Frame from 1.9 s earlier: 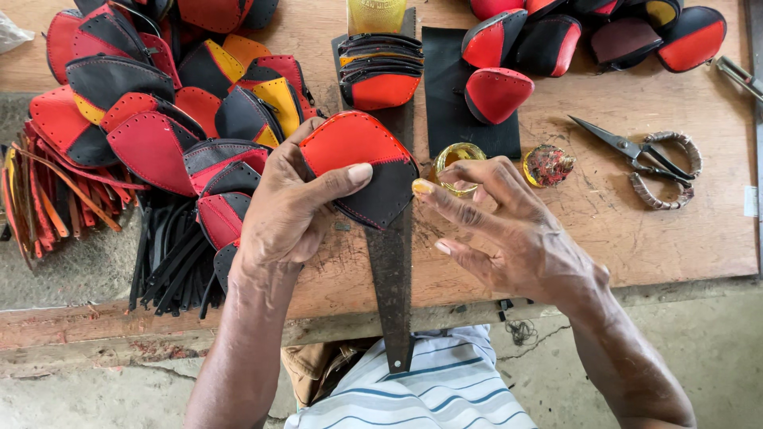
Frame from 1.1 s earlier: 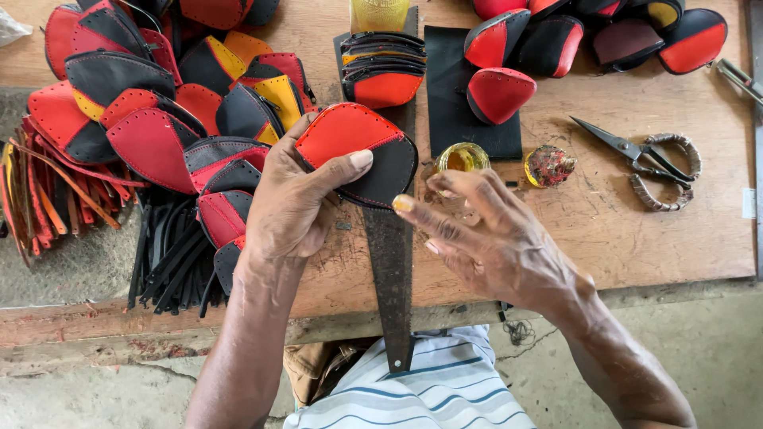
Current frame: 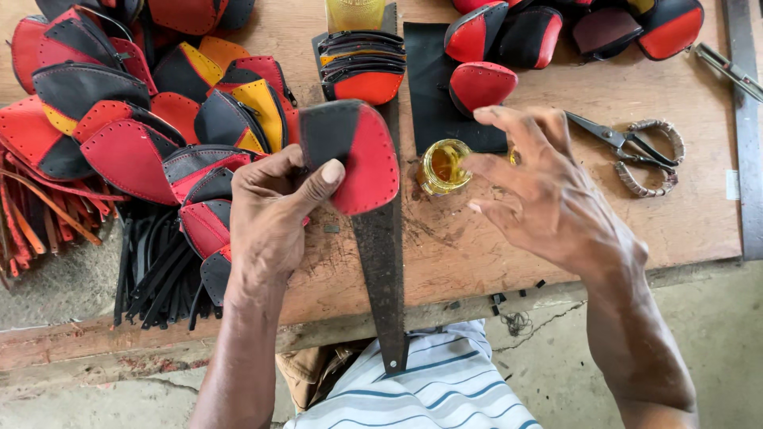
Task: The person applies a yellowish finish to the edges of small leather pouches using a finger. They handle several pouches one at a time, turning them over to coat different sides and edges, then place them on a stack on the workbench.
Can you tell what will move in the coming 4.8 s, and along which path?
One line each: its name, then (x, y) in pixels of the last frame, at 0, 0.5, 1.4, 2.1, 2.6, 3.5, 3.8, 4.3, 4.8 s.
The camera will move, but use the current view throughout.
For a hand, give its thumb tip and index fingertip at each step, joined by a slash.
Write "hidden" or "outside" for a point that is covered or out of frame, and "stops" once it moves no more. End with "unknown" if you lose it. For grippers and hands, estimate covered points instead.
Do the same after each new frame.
red and black leather pouch: (349, 155) (366, 219) (364, 230) (363, 217) (353, 193) (366, 232) (360, 217) (353, 196) (353, 188)
left hand: (341, 172)/(331, 166) (367, 213)/(380, 182) (369, 225)/(383, 193) (364, 211)/(375, 180) (346, 191)/(349, 157) (367, 227)/(380, 194) (360, 212)/(369, 179) (347, 192)/(345, 156) (347, 186)/(338, 149)
right hand: (477, 209)/(467, 167) (473, 237)/(469, 185) (445, 268)/(428, 226) (436, 272)/(414, 193) (431, 267)/(414, 229) (440, 235)/(411, 190) (445, 236)/(415, 200) (429, 234)/(404, 219) (450, 210)/(403, 200)

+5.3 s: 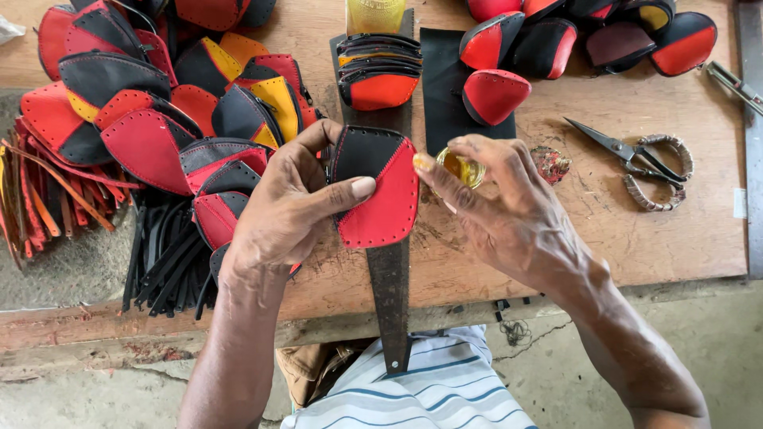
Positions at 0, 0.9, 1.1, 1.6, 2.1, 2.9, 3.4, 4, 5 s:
red and black leather pouch: (374, 186) (371, 177) (379, 191) (380, 185) (360, 165) (371, 181) (388, 199) (373, 175) (357, 154)
left hand: (368, 183)/(360, 141) (367, 185)/(362, 136) (372, 193)/(369, 150) (373, 191)/(364, 148) (353, 173)/(344, 132) (366, 185)/(361, 140) (384, 203)/(371, 162) (367, 180)/(358, 138) (350, 160)/(338, 120)
right hand: (456, 207)/(422, 175) (476, 206)/(486, 173) (457, 235)/(459, 156) (433, 256)/(420, 158) (453, 228)/(456, 183) (489, 225)/(483, 185) (451, 261)/(446, 167) (441, 261)/(425, 170) (441, 222)/(422, 170)

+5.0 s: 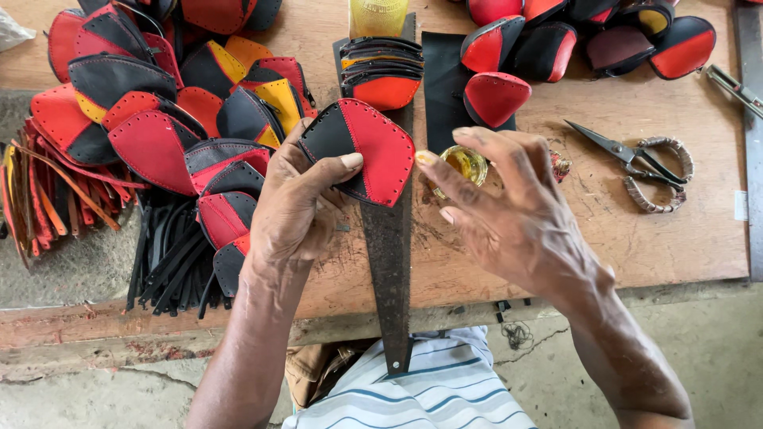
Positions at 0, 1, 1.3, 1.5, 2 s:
red and black leather pouch: (360, 150) (358, 145) (357, 143) (356, 137) (395, 119)
left hand: (352, 155)/(342, 117) (353, 150)/(340, 114) (350, 147)/(338, 116) (353, 145)/(337, 115) (392, 115)/(394, 96)
right hand: (443, 218)/(424, 166) (441, 223)/(410, 190) (430, 243)/(399, 217) (435, 245)/(418, 207) (461, 179)/(457, 132)

